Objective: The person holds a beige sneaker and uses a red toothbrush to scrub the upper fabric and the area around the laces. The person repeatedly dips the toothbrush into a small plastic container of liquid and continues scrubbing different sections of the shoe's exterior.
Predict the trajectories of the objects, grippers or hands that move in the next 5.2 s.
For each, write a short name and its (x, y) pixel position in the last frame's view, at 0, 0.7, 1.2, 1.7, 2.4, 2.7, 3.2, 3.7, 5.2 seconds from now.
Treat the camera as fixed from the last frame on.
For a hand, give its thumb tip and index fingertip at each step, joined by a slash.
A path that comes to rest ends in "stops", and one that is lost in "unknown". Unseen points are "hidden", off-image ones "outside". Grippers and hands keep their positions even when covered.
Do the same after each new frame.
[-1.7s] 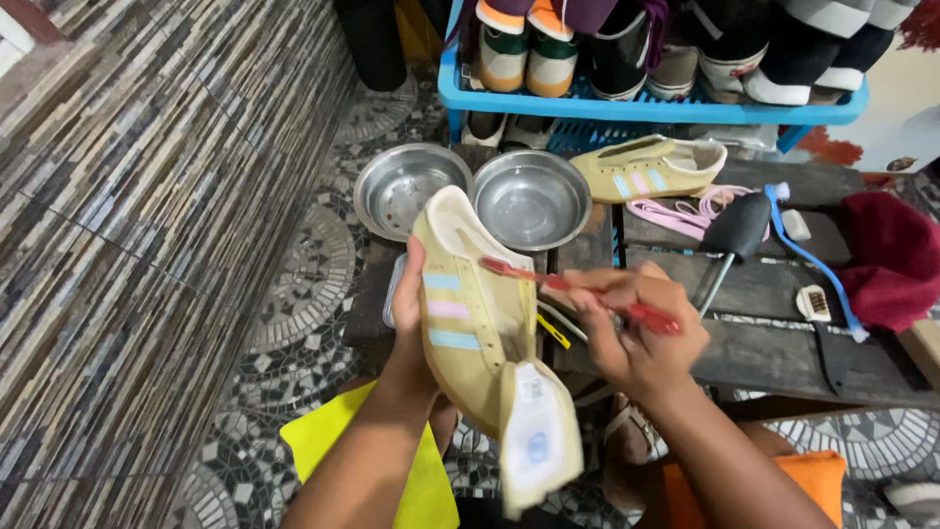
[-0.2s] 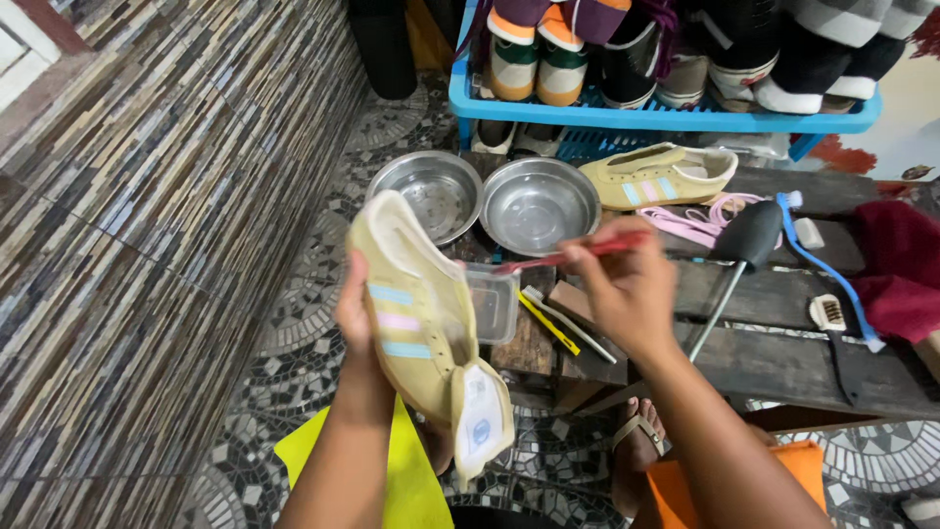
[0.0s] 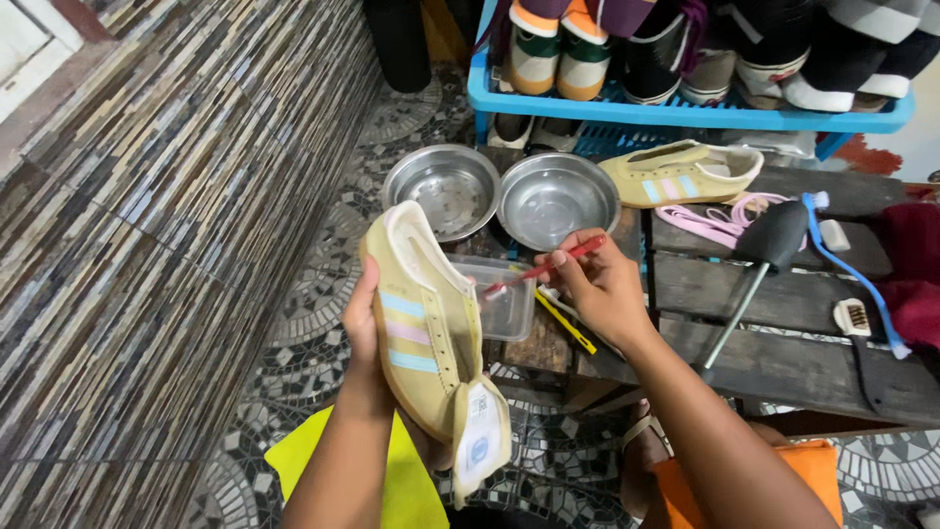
red toothbrush: (546, 266) (537, 302) (534, 305) (536, 310) (530, 305) (532, 307) (533, 298) (536, 311) (548, 305)
left hand: (388, 259)/(430, 238) (368, 263)/(400, 247) (383, 252)/(414, 244) (376, 255)/(407, 242) (381, 251)/(409, 235) (384, 252)/(414, 239) (371, 253)/(405, 230) (370, 259)/(407, 231) (395, 260)/(444, 237)
right hand: (554, 252)/(558, 250) (550, 309)/(546, 300) (538, 312)/(539, 304) (542, 311)/(539, 307) (537, 313)/(536, 303) (544, 317)/(539, 305) (545, 312)/(558, 314) (551, 310)/(563, 326) (562, 309)/(570, 331)

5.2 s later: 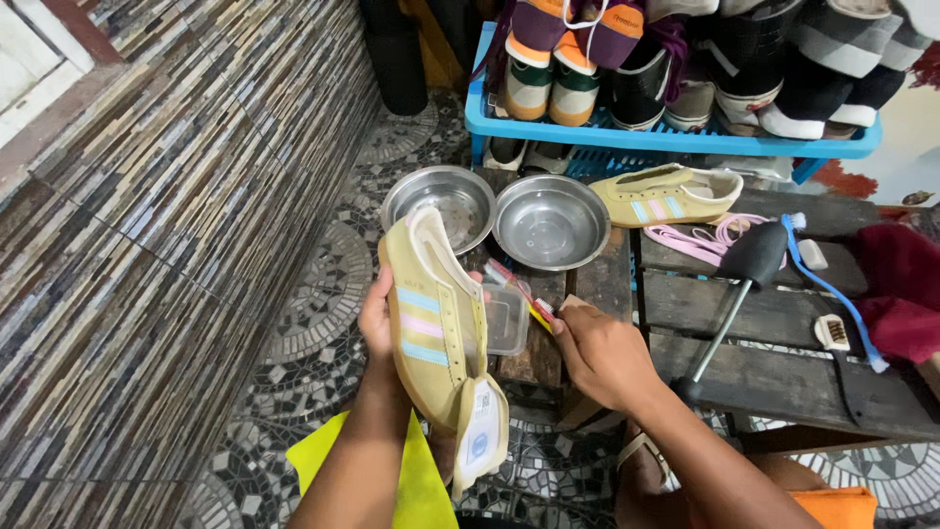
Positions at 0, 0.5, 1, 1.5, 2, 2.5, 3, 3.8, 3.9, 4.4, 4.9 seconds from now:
beige sneaker with pastel stripes and tongue folded out: (435, 323) (436, 327) (437, 325) (431, 323) (425, 321) (428, 320) (427, 320) (480, 299) (485, 299) (489, 306) (497, 308)
red toothbrush: (542, 314) (541, 319) (541, 309) (538, 314) (539, 316) (539, 303) (536, 304) (592, 241) (584, 241) (599, 244) (599, 242)
left hand: (394, 270)/(441, 248) (396, 271)/(453, 252) (392, 269)/(447, 250) (382, 272)/(436, 246) (374, 270)/(433, 245) (380, 270)/(435, 244) (379, 270)/(439, 247) (454, 242)/(479, 234) (457, 241)/(479, 235) (462, 245)/(490, 234) (471, 245)/(504, 234)
right hand: (556, 318)/(564, 340) (549, 328)/(559, 336) (556, 323)/(559, 334) (548, 330)/(555, 343) (557, 329)/(559, 347) (555, 319)/(548, 336) (552, 324)/(550, 342) (595, 247)/(603, 242) (585, 247)/(591, 243) (607, 252)/(612, 256) (612, 250)/(615, 265)

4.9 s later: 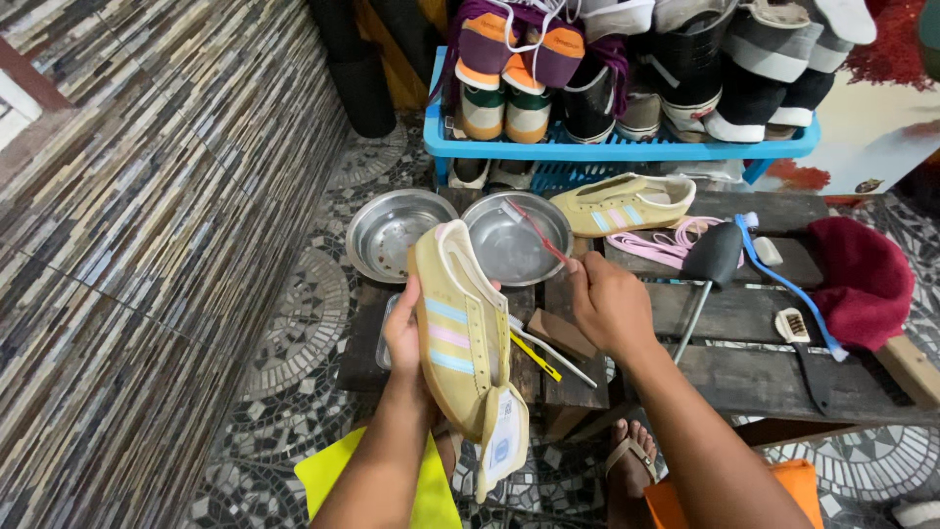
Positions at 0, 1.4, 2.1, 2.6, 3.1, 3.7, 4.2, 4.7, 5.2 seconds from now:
red toothbrush: (561, 257) (549, 277) (554, 268) (552, 281) (557, 257) (553, 262) (550, 287) (555, 260) (563, 267)
left hand: (429, 273)/(463, 259) (425, 285)/(461, 265) (414, 288)/(479, 276) (408, 283)/(485, 280) (407, 289)/(489, 284) (403, 292)/(470, 276) (404, 297)/(431, 262) (409, 300)/(436, 262) (406, 304)/(429, 263)
right hand: (574, 264)/(579, 278) (559, 285)/(570, 307) (559, 281)/(570, 296) (557, 288)/(568, 311) (563, 279)/(567, 289) (561, 280)/(560, 291) (560, 296)/(574, 320) (575, 278)/(571, 299) (594, 304)/(578, 289)

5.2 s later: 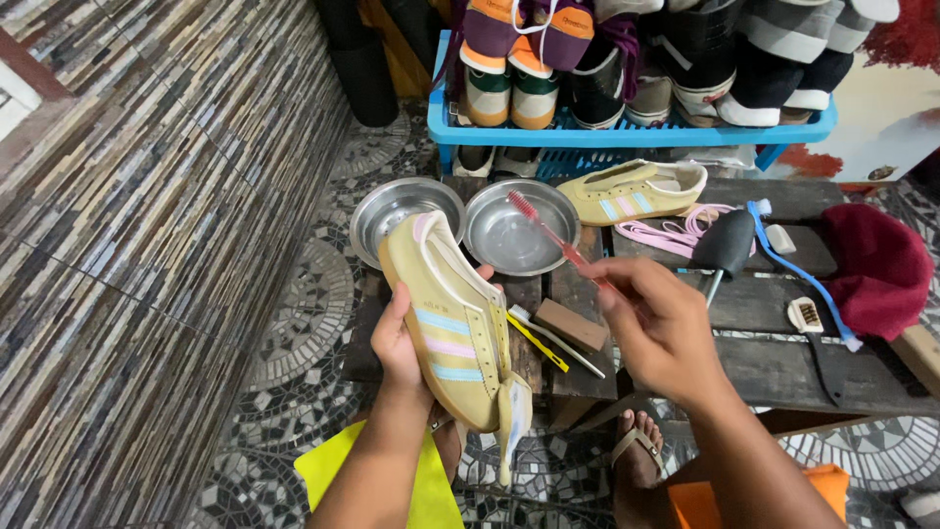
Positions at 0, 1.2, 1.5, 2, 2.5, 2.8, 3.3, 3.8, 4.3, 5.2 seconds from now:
beige sneaker with pastel stripes and tongue folded out: (451, 326) (458, 333) (465, 336) (472, 335) (475, 339) stops
red toothbrush: (571, 254) (546, 347) (560, 339) (566, 345) (572, 342) (558, 349) (533, 367) (519, 334) (524, 332) (543, 370)
left hand: (410, 293)/(433, 251) (409, 276)/(488, 268) (419, 272)/(501, 276) (431, 278)/(504, 279) (432, 271)/(521, 294) (433, 272)/(526, 296) (431, 271)/(521, 289) (438, 276)/(537, 304) (445, 272)/(530, 298) (446, 273)/(539, 306)
right hand: (603, 292)/(586, 277) (551, 375)/(544, 365) (563, 346)/(574, 354) (555, 350)/(577, 353) (564, 356)/(578, 360) (548, 357)/(559, 362) (536, 397)/(535, 372) (529, 368)/(528, 363) (514, 350)/(528, 348) (527, 380)/(532, 381)

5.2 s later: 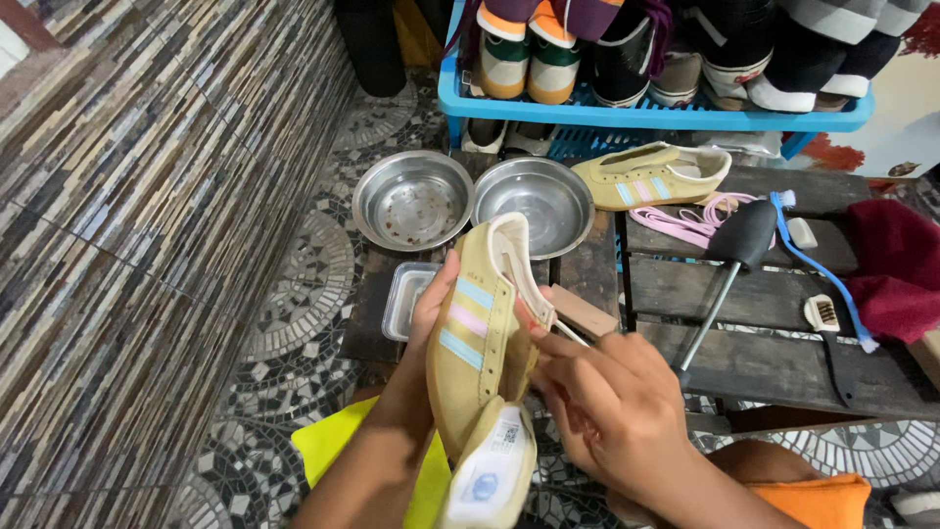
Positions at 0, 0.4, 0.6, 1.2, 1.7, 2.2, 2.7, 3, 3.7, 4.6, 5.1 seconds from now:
red toothbrush: (557, 364) (553, 355) (552, 360) (546, 362) (551, 347) (579, 346) (597, 350) (588, 353) (615, 301) (626, 306) (628, 324)
left hand: (455, 255)/(552, 294) (450, 253)/(525, 267) (443, 251)/(529, 275) (436, 252)/(531, 279) (433, 247)/(519, 267) (423, 248)/(521, 276) (424, 248)/(523, 280) (428, 249)/(526, 278) (438, 249)/(530, 275) (450, 253)/(515, 259) (445, 251)/(535, 272)
right hand: (540, 373)/(545, 375) (549, 363)/(546, 357) (553, 371)/(539, 354) (537, 366)/(536, 357) (559, 365)/(549, 361) (583, 355)/(581, 354) (600, 353)/(619, 355) (587, 357)/(605, 367) (623, 293)/(657, 284) (631, 304)/(673, 292) (635, 326)/(684, 341)

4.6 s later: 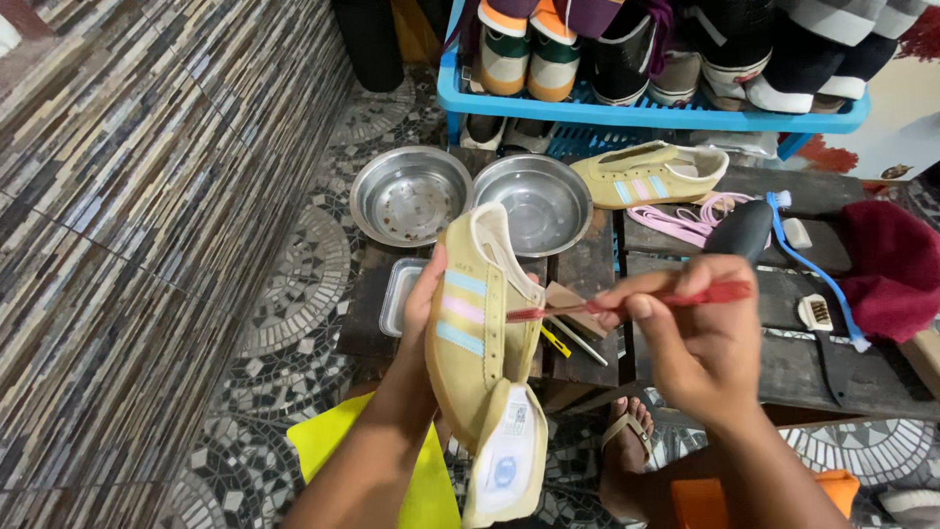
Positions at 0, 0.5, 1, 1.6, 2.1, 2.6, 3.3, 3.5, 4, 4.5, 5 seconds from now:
beige sneaker with pastel stripes and tongue folded out: (480, 323) (485, 328) (480, 325) (490, 338) (486, 338) (484, 331) (497, 338) (487, 324) (483, 328) (476, 322) (475, 316)
red toothbrush: (626, 303) (628, 321) (609, 331) (587, 317) (576, 297) (590, 314) (603, 282) (614, 321) (609, 311) stops
left hand: (450, 249)/(515, 255) (445, 247)/(534, 269) (439, 247)/(534, 277) (460, 257)/(519, 252) (453, 253)/(516, 260) (448, 251)/(543, 273) (463, 256)/(533, 254) (451, 253)/(521, 253) (449, 248)/(539, 285) (430, 245)/(525, 277) (425, 245)/(522, 263)
right hand: (631, 301)/(672, 290) (635, 323)/(683, 338) (615, 344)/(662, 364) (578, 323)/(575, 319) (568, 305)/(604, 334) (596, 323)/(626, 343) (609, 285)/(645, 298) (604, 325)/(650, 343) (616, 313)/(642, 334) (624, 313)/(628, 344) (613, 317)/(654, 337)

